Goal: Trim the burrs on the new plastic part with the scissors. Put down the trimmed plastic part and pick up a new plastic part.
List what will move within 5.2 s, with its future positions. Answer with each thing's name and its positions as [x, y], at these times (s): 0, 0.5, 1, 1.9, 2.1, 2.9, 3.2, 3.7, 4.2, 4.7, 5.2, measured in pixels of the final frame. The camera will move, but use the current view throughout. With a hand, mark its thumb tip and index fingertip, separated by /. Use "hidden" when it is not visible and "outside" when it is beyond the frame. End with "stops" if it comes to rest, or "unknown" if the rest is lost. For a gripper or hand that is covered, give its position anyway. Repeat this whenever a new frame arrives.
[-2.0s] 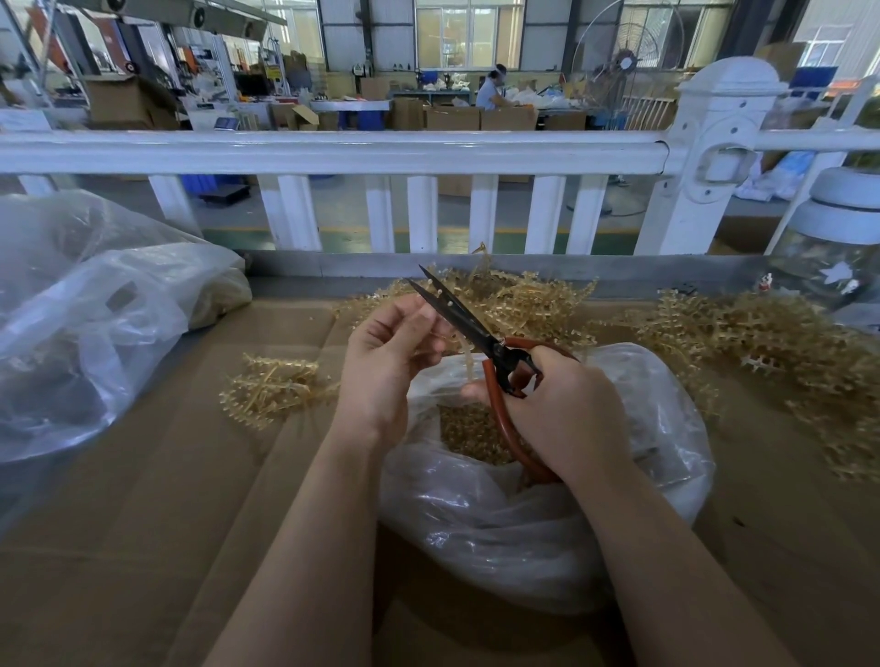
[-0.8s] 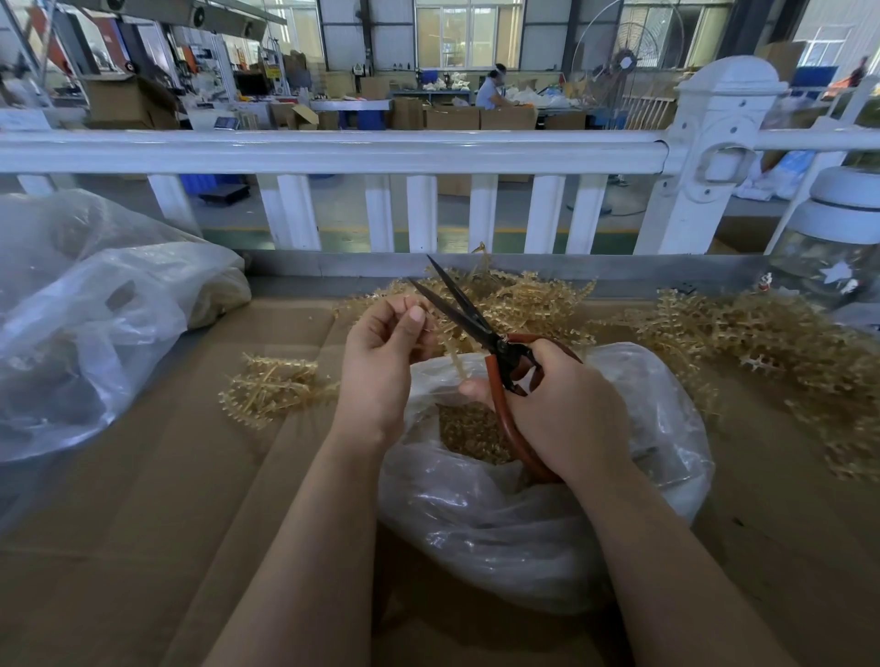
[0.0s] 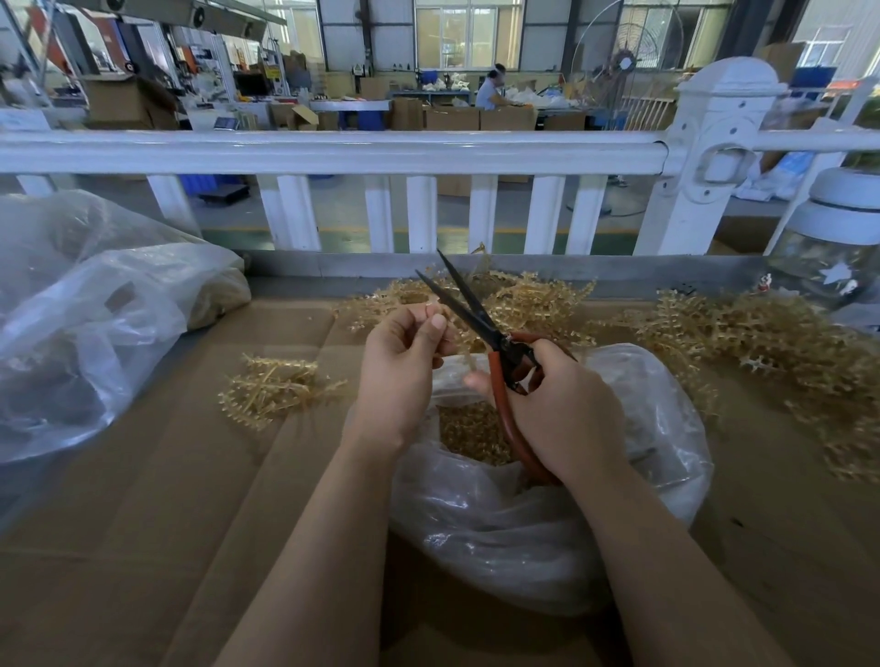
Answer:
red-handled scissors: [506, 351] [503, 355] [501, 353] [504, 349] [505, 349] [526, 344] [515, 353] stops
gold plastic sprig: [448, 325] [456, 329] [457, 324] [463, 320] [462, 320] [346, 291] [255, 351] hidden hidden hidden hidden
left hand: [434, 317]/[447, 329] [446, 320]/[463, 325] [449, 321]/[461, 329] [456, 325]/[471, 329] [451, 325]/[465, 328] [319, 307]/[323, 303] [232, 349]/[239, 344] [265, 342]/[202, 342] [409, 367]/[436, 304] [418, 372]/[422, 330] [421, 376]/[434, 321]
right hand: [464, 374]/[509, 377] [463, 377]/[505, 368] [461, 379]/[513, 388] [469, 375]/[509, 375] [468, 373]/[511, 382] [488, 354]/[524, 378] [478, 362]/[522, 379] [500, 358]/[532, 384] [496, 356]/[537, 378] [490, 359]/[534, 371] [488, 358]/[530, 367]

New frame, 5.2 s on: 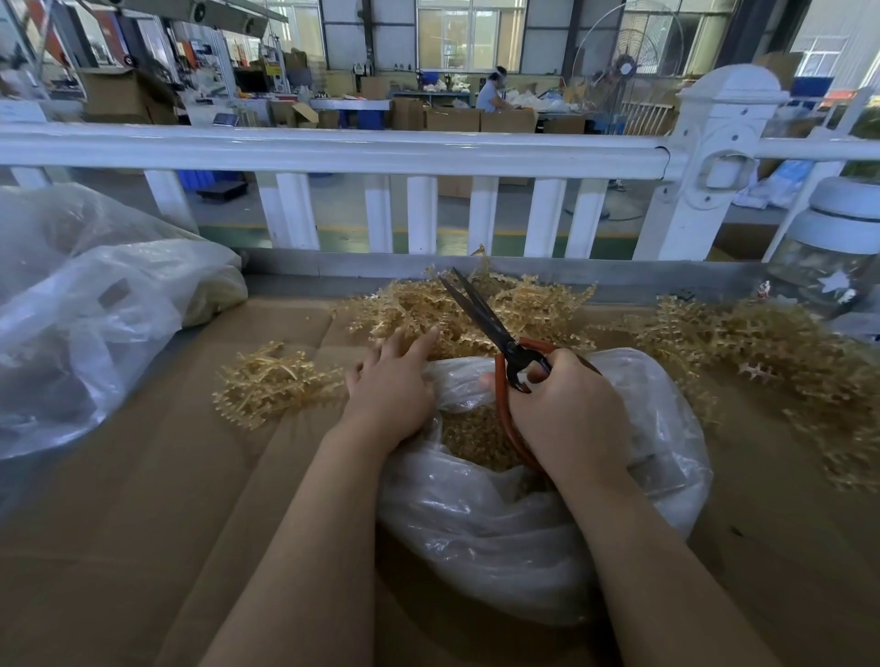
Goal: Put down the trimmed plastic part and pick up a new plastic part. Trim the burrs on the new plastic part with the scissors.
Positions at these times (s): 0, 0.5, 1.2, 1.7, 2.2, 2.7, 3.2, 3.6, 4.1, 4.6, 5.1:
red-handled scissors: [516, 355] [513, 356] [514, 355] [514, 354] [516, 352] [557, 325] [563, 321] [553, 322] [531, 331] [529, 331] [542, 328]
gold plastic sprig: hidden hidden hidden hidden [390, 249] [477, 326] [484, 323] [478, 316] [476, 321] [472, 319] [479, 316]
left hand: [420, 377]/[434, 322] [414, 372]/[425, 327] [423, 314]/[395, 350] [425, 317]/[403, 360] [397, 264]/[398, 274] [449, 334]/[453, 327] [445, 345]/[489, 345] [496, 346]/[485, 344] [513, 366]/[492, 357] [484, 346]/[490, 362] [457, 312]/[414, 284]
right hand: [489, 360]/[531, 370] [483, 364]/[528, 368] [485, 359]/[529, 368] [485, 358]/[530, 365] [495, 351]/[532, 369] [519, 333]/[517, 362] [511, 334]/[518, 342] [504, 340]/[508, 357] [475, 349]/[487, 359] [475, 354]/[483, 354] [491, 344]/[499, 352]

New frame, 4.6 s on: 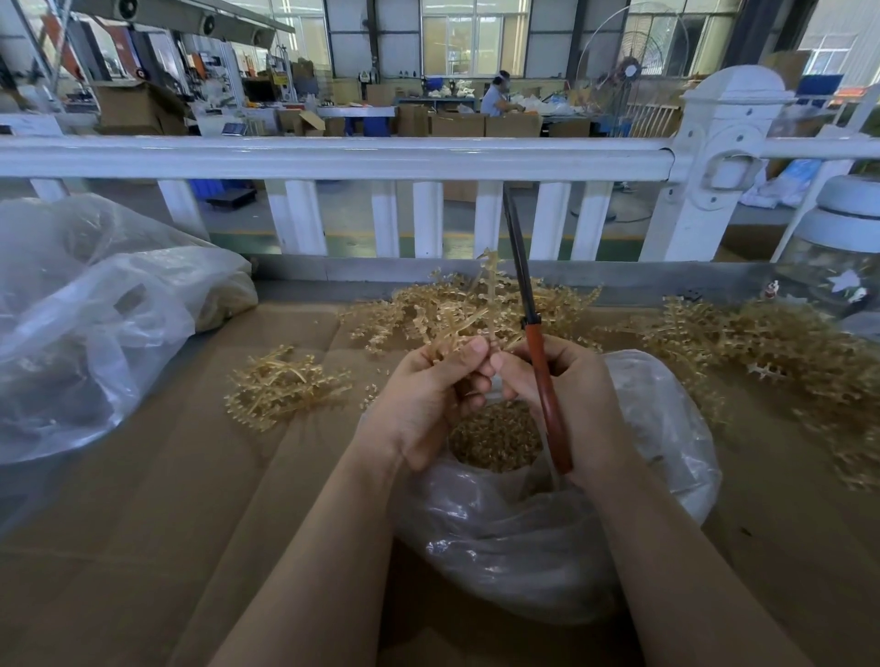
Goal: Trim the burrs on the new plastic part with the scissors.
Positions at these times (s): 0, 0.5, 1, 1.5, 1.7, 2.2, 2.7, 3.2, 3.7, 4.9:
red-handled scissors: [535, 333] [547, 330] [545, 330] [529, 337] [524, 347] [528, 342] [530, 343] [513, 371] stops
gold plastic sprig: [478, 322] [485, 319] [480, 328] [457, 319] [444, 316] [471, 338] [437, 324] [424, 322] stops
left hand: [491, 348]/[496, 364] [463, 315]/[421, 288] [497, 352]/[492, 362] [483, 340]/[481, 357] [472, 334]/[466, 348] [493, 363]/[492, 375] [465, 338]/[466, 355] [444, 332]/[455, 335] [444, 339]/[455, 344] [448, 343]/[446, 352]
right hand: [482, 356]/[490, 356] [498, 346]/[505, 354] [497, 349]/[505, 357] [490, 351]/[503, 363] [482, 361]/[510, 373] [496, 359]/[504, 373] [491, 357]/[515, 366] [475, 394]/[515, 381] stops

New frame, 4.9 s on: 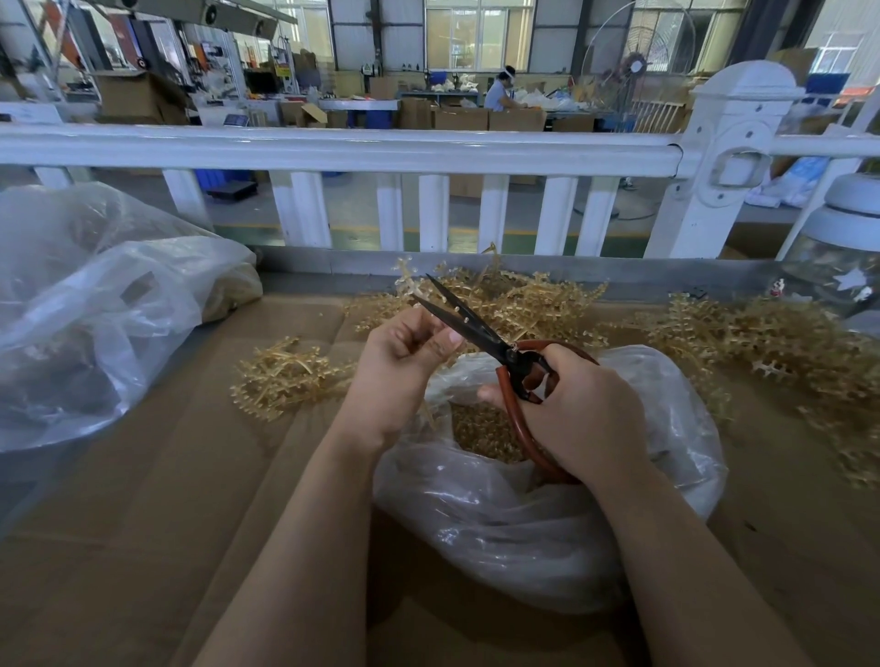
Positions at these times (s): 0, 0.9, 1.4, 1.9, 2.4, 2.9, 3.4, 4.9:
gold plastic sprig: [435, 311] [447, 312] [444, 306] [451, 310] [443, 318] [448, 337] stops
left hand: [455, 335]/[453, 344] [465, 348]/[464, 343] [447, 324]/[454, 328] [463, 330]/[467, 328] [445, 320]/[454, 325] [455, 333]/[453, 342] [460, 347]/[470, 342] [454, 331]/[468, 334]

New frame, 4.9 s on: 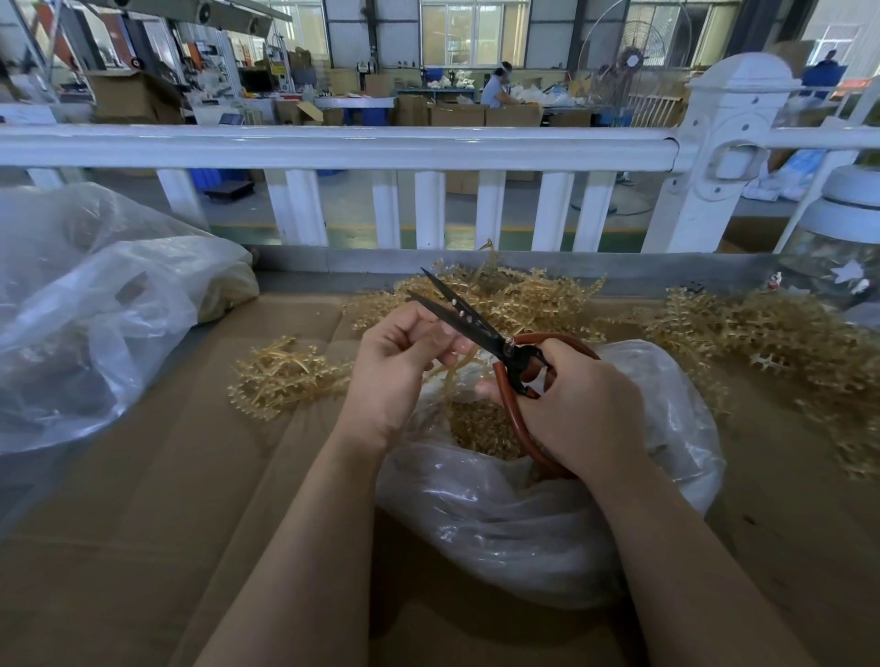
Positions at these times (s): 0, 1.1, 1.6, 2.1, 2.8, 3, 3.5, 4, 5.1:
red-handled scissors: [513, 356] [513, 358] [513, 357] [516, 355] [527, 344] [560, 325] [569, 319] [561, 322] [576, 315]
gold plastic sprig: [451, 336] [454, 340] [455, 341] [454, 341] [469, 349] [498, 344] [491, 346] [483, 340] [490, 342]
left hand: [451, 328]/[465, 331] [450, 329]/[466, 323] [453, 335]/[470, 327] [448, 329]/[460, 332] [478, 334]/[468, 316] [493, 344]/[487, 344] [493, 370]/[464, 312] [494, 375]/[491, 327] [494, 358]/[496, 331]
right hand: [480, 377]/[523, 379] [481, 375]/[521, 374] [476, 378]/[525, 383] [481, 372]/[531, 388] [497, 364]/[507, 368] [514, 345]/[516, 350] [523, 342]/[527, 350] [516, 349]/[510, 348] [524, 334]/[527, 340]

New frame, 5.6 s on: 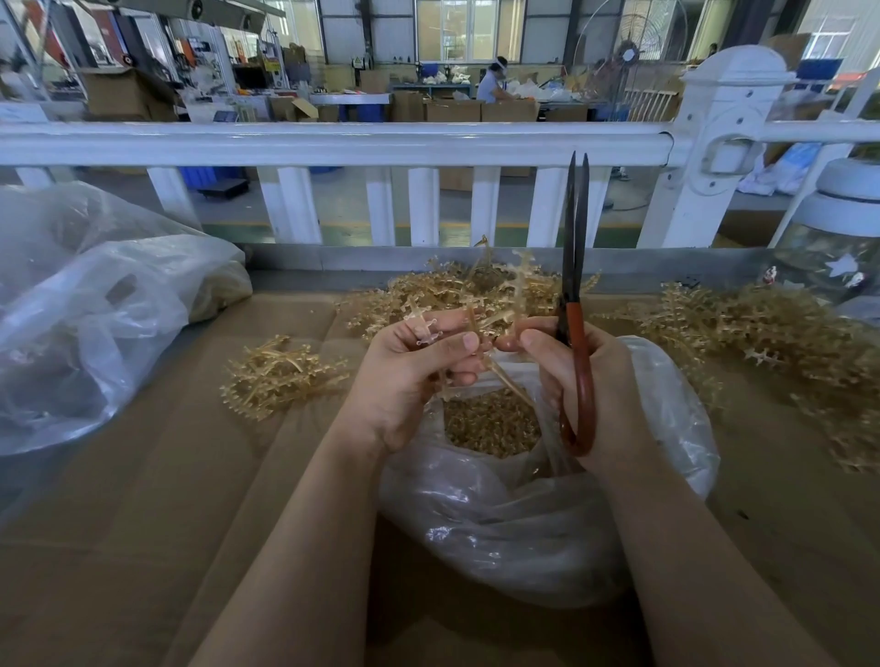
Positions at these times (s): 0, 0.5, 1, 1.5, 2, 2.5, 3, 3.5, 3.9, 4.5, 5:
red-handled scissors: [573, 311] [573, 311] [541, 324] [504, 340] [530, 327] [565, 310] [555, 313] [527, 329] [504, 346] [504, 354] [501, 355]
gold plastic sprig: [484, 322] [474, 319] [481, 325] [478, 321] [488, 313] [482, 307] [475, 313] [440, 311] [431, 314] stops
left hand: [476, 346]/[471, 324] [471, 335]/[461, 315] [478, 334]/[473, 320] [458, 311]/[479, 347] [489, 352]/[476, 333] [491, 325]/[444, 295] [495, 338]/[486, 359] [464, 316]/[465, 339] [451, 320]/[455, 338] [452, 325]/[459, 334] [445, 319]/[445, 333]
right hand: [523, 339]/[517, 332] [528, 323]/[523, 347] [492, 339]/[495, 350] [464, 363]/[488, 360] [496, 337]/[503, 343] [507, 329]/[513, 336] [506, 336]/[506, 335] [488, 342]/[510, 357] [473, 369]/[507, 360] [476, 370]/[507, 364] [461, 377]/[500, 366]

